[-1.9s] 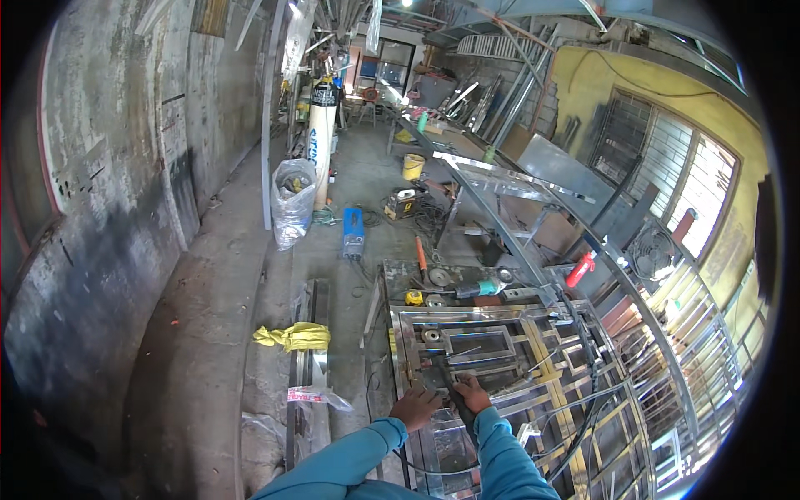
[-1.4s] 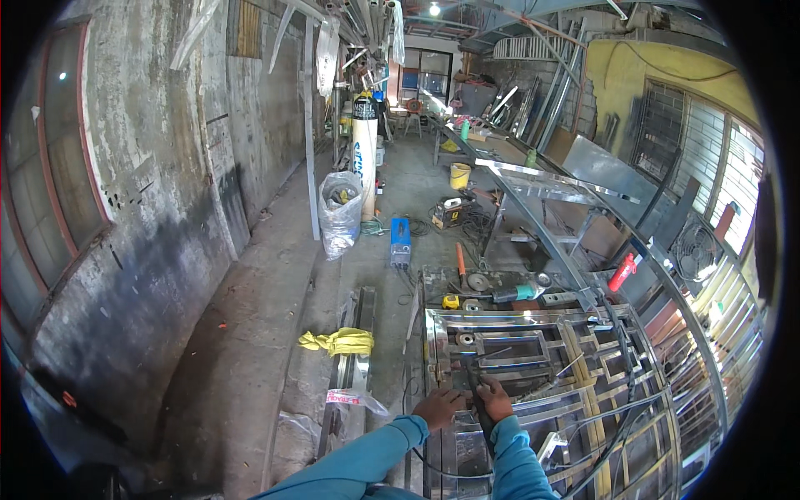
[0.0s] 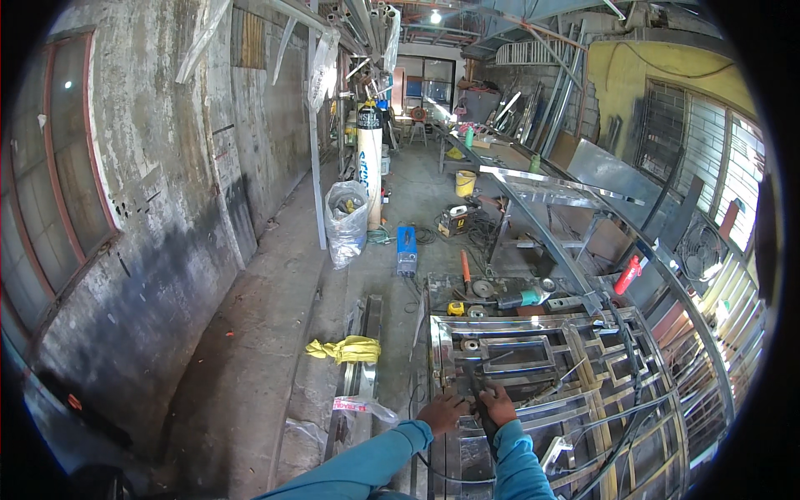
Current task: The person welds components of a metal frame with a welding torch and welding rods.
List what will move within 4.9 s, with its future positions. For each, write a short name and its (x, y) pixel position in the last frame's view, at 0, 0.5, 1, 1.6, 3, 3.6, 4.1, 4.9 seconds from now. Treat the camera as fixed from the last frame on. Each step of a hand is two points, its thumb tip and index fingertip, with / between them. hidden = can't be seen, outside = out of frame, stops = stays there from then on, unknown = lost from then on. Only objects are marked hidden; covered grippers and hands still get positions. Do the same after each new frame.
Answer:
left hand: (455, 424)/(467, 407) (458, 423)/(468, 407) (458, 421)/(467, 406) (458, 421)/(468, 406) (457, 419)/(467, 407) (456, 426)/(467, 406) (458, 426)/(469, 406) (442, 422)/(453, 415)
right hand: (480, 396)/(489, 386) (482, 395)/(493, 383) (482, 393)/(493, 381) (485, 395)/(494, 383) (481, 395)/(488, 386) (481, 397)/(490, 385) (491, 394)/(503, 379) (477, 415)/(486, 403)

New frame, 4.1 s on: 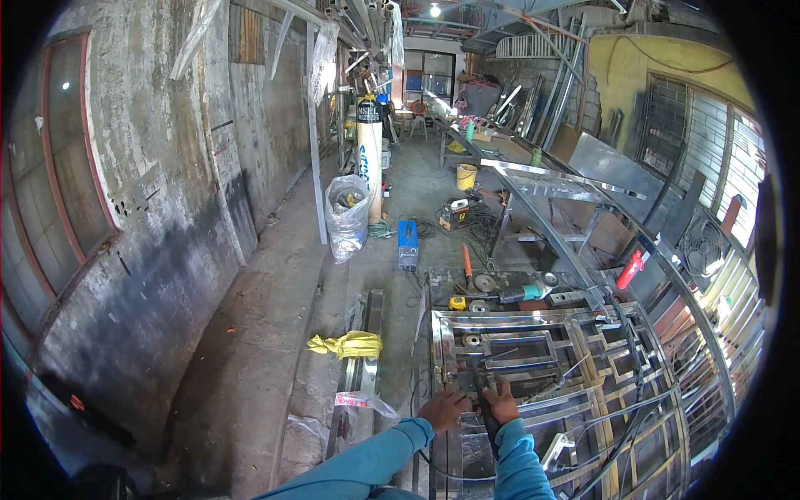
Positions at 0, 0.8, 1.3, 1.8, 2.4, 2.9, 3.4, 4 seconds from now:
black TIG welding torch: (481, 392) (481, 399) (568, 473) (583, 474) (580, 466) stops
metal F-clamp: (568, 374) (568, 374) (568, 374) (568, 374) (568, 374) (555, 366) (550, 364) (531, 362)
left hand: (459, 421)/(469, 402) (442, 418)/(453, 411) (475, 481)/(489, 477) (415, 463)/(427, 453) (291, 481)/(287, 478) (301, 479)/(296, 477) (293, 482)/(293, 481) (290, 490)/(287, 488)
right hand: (491, 390)/(503, 374) (477, 411)/(486, 398) (570, 475)/(585, 466) (588, 482)/(600, 474) (564, 387)/(568, 381) (562, 355)/(551, 373) (552, 363)/(545, 374) (547, 359)/(548, 367)

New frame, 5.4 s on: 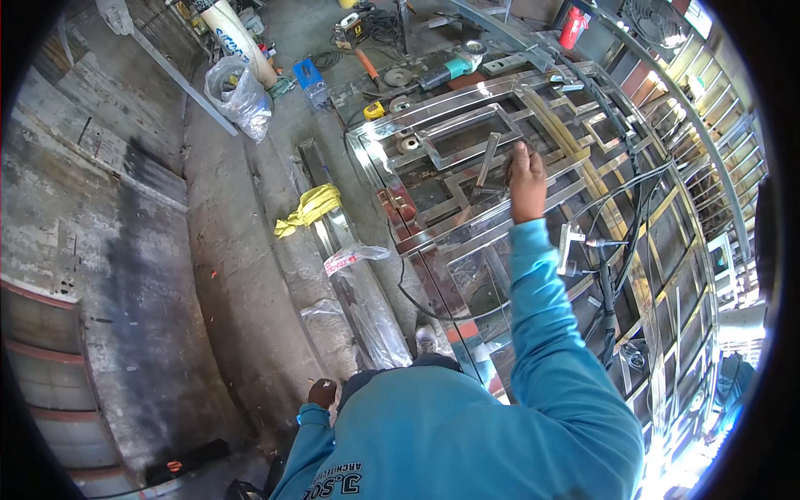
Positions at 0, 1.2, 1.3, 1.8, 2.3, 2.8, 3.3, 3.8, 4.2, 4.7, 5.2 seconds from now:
metal F-clamp: (495, 162) (494, 161) (497, 161) (490, 157) (494, 159) (497, 172) (540, 159) (561, 301) (567, 340) (468, 380) (356, 361)
flat stainless steel strip: (465, 220) (465, 220) (465, 220) (465, 220) (465, 220) (465, 220) (465, 220) (490, 207) (490, 237) (279, 305) (257, 342)
left hand: (337, 382)/(335, 383) (339, 391)/(338, 387) (337, 392)/(338, 389) (333, 386)/(332, 384) (339, 391)/(340, 388) (345, 390)/(344, 385) (347, 385)/(341, 382) (451, 236)/(437, 215) (459, 274)/(441, 270) (289, 391)/(288, 395) (283, 386)/(285, 391)
right hand: (521, 143)/(514, 158) (512, 136)/(503, 163) (517, 131)/(503, 153) (533, 126)/(494, 136) (494, 155)/(504, 163) (501, 166)/(500, 162) (578, 141)/(558, 137) (605, 224)/(573, 240) (627, 286)/(594, 288) (513, 335)/(503, 322) (364, 310)/(366, 327)

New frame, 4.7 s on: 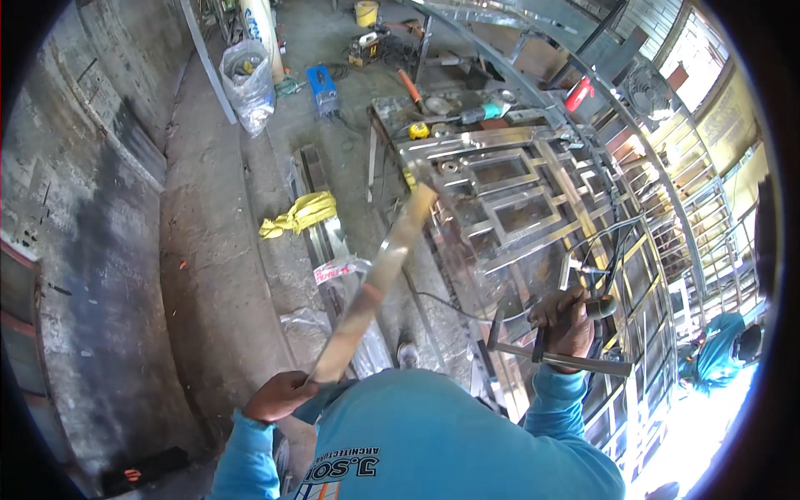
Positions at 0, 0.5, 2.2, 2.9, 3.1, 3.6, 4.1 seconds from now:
black TIG welding torch: (594, 297) (594, 297) (594, 297) (594, 297) (594, 297) (595, 302) (632, 291)
metal F-clamp: (546, 350) (405, 357) (583, 357) (645, 339) (636, 343) (624, 351) hidden
flat stainless steel strip: (372, 287) (284, 337) (549, 321) stops
thin welding filler rod: hidden hidden hidden (535, 351) (535, 351) (535, 351) (518, 325)
left hand: (325, 392)/(312, 398) (287, 391)/(283, 397) (293, 379)/(288, 382) (457, 335)/(457, 330) (507, 335)/(517, 326) (511, 319)/(515, 313) (486, 300)/(496, 289)
right hand: (589, 304)/(569, 303) (425, 306)/(421, 323) (637, 330)/(627, 345) (630, 345)/(635, 334) (622, 364)/(625, 351) (587, 312)/(598, 304) (636, 297)/(633, 294)

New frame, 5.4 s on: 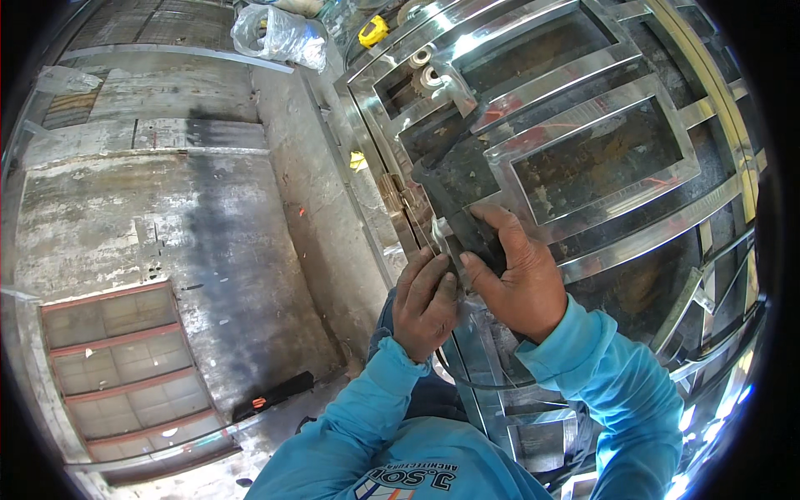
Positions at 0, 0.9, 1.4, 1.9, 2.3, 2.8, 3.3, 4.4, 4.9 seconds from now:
left hand: (458, 288)/(453, 276) (453, 277)/(452, 263) (462, 275)/(453, 260) (454, 276)/(452, 260) (453, 277)/(454, 261) (454, 273)/(451, 258) (453, 275)/(452, 259) (446, 277)/(450, 264) (447, 272)/(448, 257)
right hand: (474, 259)/(481, 207) (465, 260)/(464, 212) stops

